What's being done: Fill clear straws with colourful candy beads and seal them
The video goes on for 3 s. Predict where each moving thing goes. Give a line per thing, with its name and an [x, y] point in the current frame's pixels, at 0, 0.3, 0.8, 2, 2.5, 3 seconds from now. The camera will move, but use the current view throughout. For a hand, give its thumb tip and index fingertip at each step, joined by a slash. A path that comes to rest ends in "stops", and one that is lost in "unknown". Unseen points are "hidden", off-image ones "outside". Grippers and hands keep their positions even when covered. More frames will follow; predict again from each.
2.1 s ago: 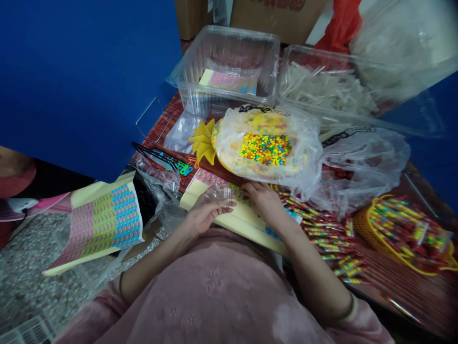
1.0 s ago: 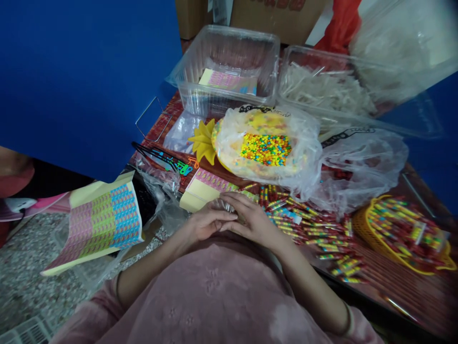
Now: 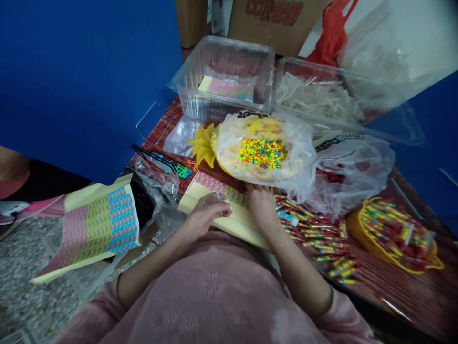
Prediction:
left hand: [234, 205]/[224, 202] [234, 204]/[224, 203] [236, 202]/[227, 199] [219, 189]/[216, 190] [222, 192]/[216, 192] [229, 194]/[224, 193]
right hand: [252, 192]/[245, 186] [248, 191]/[242, 185] [232, 205]/[230, 202] [240, 189]/[236, 181] [232, 191]/[228, 188] [231, 201]/[224, 194]

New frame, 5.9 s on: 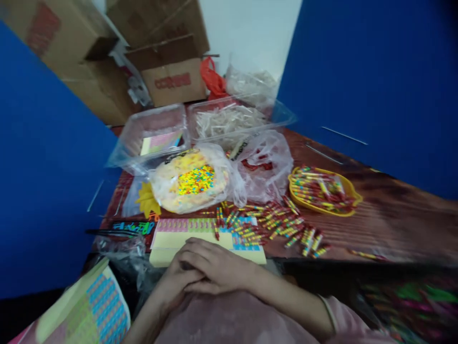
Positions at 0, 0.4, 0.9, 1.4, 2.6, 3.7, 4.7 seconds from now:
bundle of clear straws: hidden [186, 221] [176, 218] [186, 181] [192, 177] [192, 179] [187, 177]
right hand: [183, 299]/[175, 263] [206, 223]/[191, 206] [177, 264]/[167, 217] [208, 175]/[199, 174] [204, 173]/[196, 169] [191, 174]/[181, 172] [187, 173]/[182, 168]

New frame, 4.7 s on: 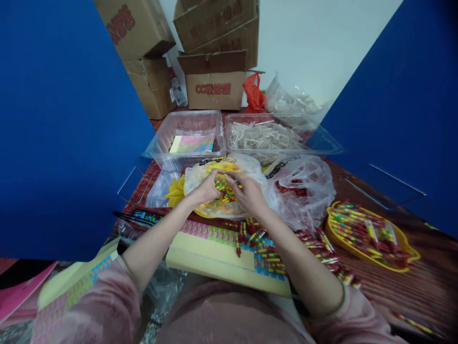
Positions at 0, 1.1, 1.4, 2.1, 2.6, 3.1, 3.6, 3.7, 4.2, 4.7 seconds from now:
right hand: [227, 179]/[221, 173] [235, 188]/[234, 191] [234, 176]/[231, 177] [230, 172]/[226, 173] [228, 180]/[221, 180] [229, 177]/[224, 179] [225, 177]/[221, 179] [225, 177]/[220, 181] [226, 178]/[219, 178] [219, 186]/[214, 182]

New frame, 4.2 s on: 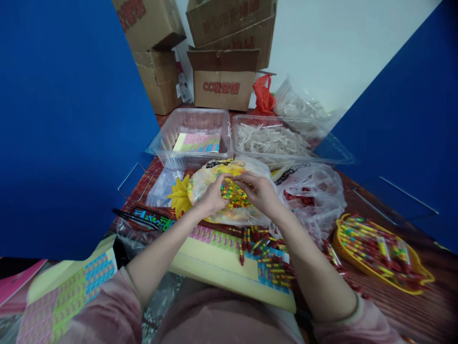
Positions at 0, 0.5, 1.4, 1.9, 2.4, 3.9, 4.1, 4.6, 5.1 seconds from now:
left hand: [227, 200]/[232, 178] [227, 199]/[230, 173] [230, 197]/[229, 171] [230, 200]/[229, 173] [230, 200]/[230, 173] [230, 200]/[227, 169] [229, 198]/[226, 170] [230, 193]/[227, 180] unknown
right hand: [236, 182]/[228, 181] [228, 190]/[223, 185] [223, 192]/[222, 193] [233, 183]/[234, 183] [233, 179]/[230, 181] [226, 185]/[229, 186] [231, 178]/[231, 182] [237, 187]/[236, 189] [241, 189]/[239, 185]

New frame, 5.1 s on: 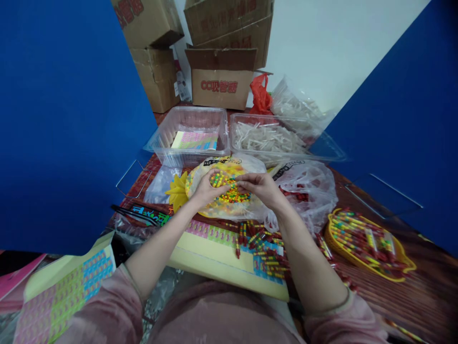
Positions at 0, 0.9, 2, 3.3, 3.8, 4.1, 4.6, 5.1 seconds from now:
bundle of clear straws: [218, 181] [213, 178] [220, 179] [253, 233] [258, 236] [256, 236] [251, 234] [261, 236]
right hand: [236, 184]/[235, 181] [236, 187]/[235, 183] [286, 181]/[282, 182] [289, 237]/[281, 230] [293, 243]/[287, 238] [287, 242]/[282, 238] [292, 206]/[288, 205] [285, 191]/[279, 188]

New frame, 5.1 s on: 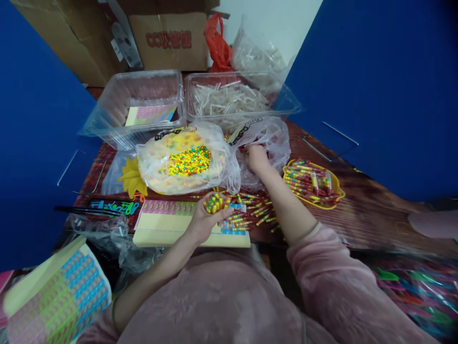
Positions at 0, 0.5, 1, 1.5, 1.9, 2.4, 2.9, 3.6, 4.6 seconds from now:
bundle of clear straws: [216, 203] [198, 195] [157, 171] [156, 170] [157, 173] [156, 174] [156, 177] [160, 181] [173, 182]
left hand: [236, 210]/[224, 202] [217, 194]/[214, 194] [178, 170]/[174, 168] [175, 171]/[172, 164] [172, 176]/[168, 169] [170, 175]/[169, 166] [173, 178]/[172, 167] [178, 182]/[177, 177] [200, 194]/[185, 179]
right hand: [246, 155]/[242, 153] [220, 186]/[212, 184] [181, 168]/[180, 169] [177, 166]/[178, 166] [192, 164]/[193, 168] [180, 162]/[178, 162] [179, 167]/[171, 166] [182, 166]/[179, 162] [194, 200]/[186, 190]

